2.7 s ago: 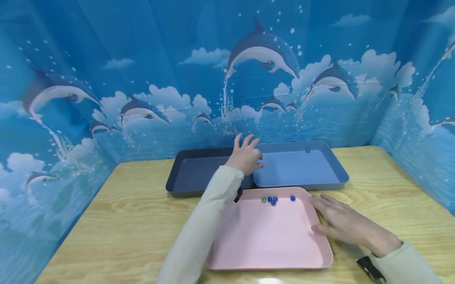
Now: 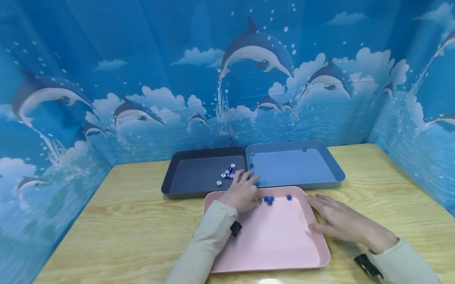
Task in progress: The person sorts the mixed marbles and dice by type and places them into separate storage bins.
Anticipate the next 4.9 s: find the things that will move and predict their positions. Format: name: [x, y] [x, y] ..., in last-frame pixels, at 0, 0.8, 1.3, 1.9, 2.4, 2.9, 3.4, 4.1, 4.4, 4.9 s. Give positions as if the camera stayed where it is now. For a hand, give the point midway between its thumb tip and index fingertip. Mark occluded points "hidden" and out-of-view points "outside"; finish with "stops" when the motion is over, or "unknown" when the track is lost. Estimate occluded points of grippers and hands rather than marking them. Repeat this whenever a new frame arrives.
green glass marble: [259, 201] hidden hidden [252, 173] [246, 157] [247, 154] [249, 163] [253, 176] stops
left hand: [260, 204] [255, 204] [260, 205] [255, 175] [253, 160] stops

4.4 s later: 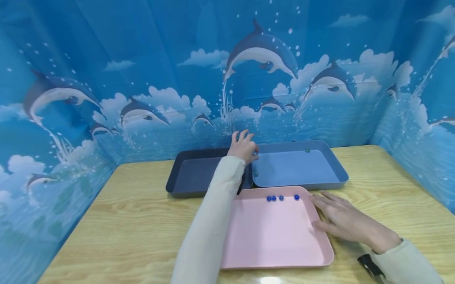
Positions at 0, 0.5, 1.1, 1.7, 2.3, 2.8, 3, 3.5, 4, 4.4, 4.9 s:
dark blue marble: [269, 199] [269, 199] [269, 199] [269, 199] [269, 199] [269, 199] [269, 199] [268, 199] [273, 188] [265, 166] [264, 166]
left hand: [258, 157] [258, 157] [267, 170] [270, 190] [269, 195] [269, 198] [269, 199] [269, 200] [273, 190] [268, 169] [257, 165]

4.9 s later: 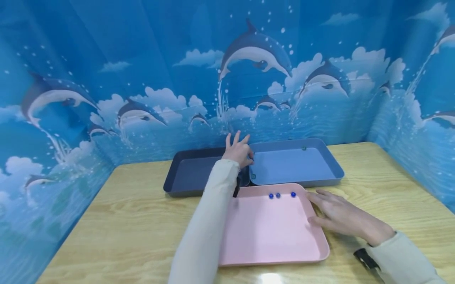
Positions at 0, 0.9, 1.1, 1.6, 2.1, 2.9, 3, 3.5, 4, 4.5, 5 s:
dark blue marble: [271, 196] [271, 196] [271, 196] [271, 196] [271, 196] [271, 196] [271, 196] [270, 196] [272, 188] [268, 178] [262, 166]
left hand: [253, 163] [254, 159] [253, 159] [254, 160] [261, 173] [272, 194] [271, 195] [271, 198] [273, 192] [270, 181] [263, 169]

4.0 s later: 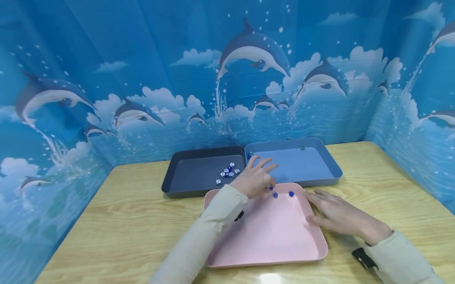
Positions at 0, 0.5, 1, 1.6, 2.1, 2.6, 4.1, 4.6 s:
dark blue marble: [271, 188] [267, 178] [260, 166] [253, 159] [251, 164] stops
left hand: [272, 191] [268, 181] [261, 169] [254, 162] [255, 162] [254, 163] [276, 190] [276, 195]

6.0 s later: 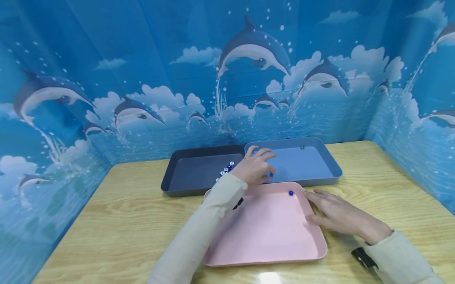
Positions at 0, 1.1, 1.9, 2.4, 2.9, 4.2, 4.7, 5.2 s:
lighter blue marble: [270, 175] [252, 156] [251, 167] stops
left hand: [272, 178] [256, 158] [252, 159] [251, 160] [259, 160] [291, 194] [294, 198] [291, 191]

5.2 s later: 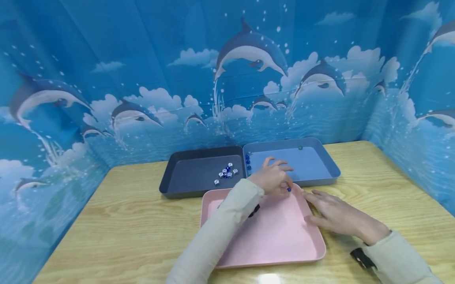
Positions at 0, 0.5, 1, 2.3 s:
dark blue marble: [289, 189] [277, 168] [257, 157] hidden
left hand: [290, 192] [278, 172] [259, 159] [253, 154]

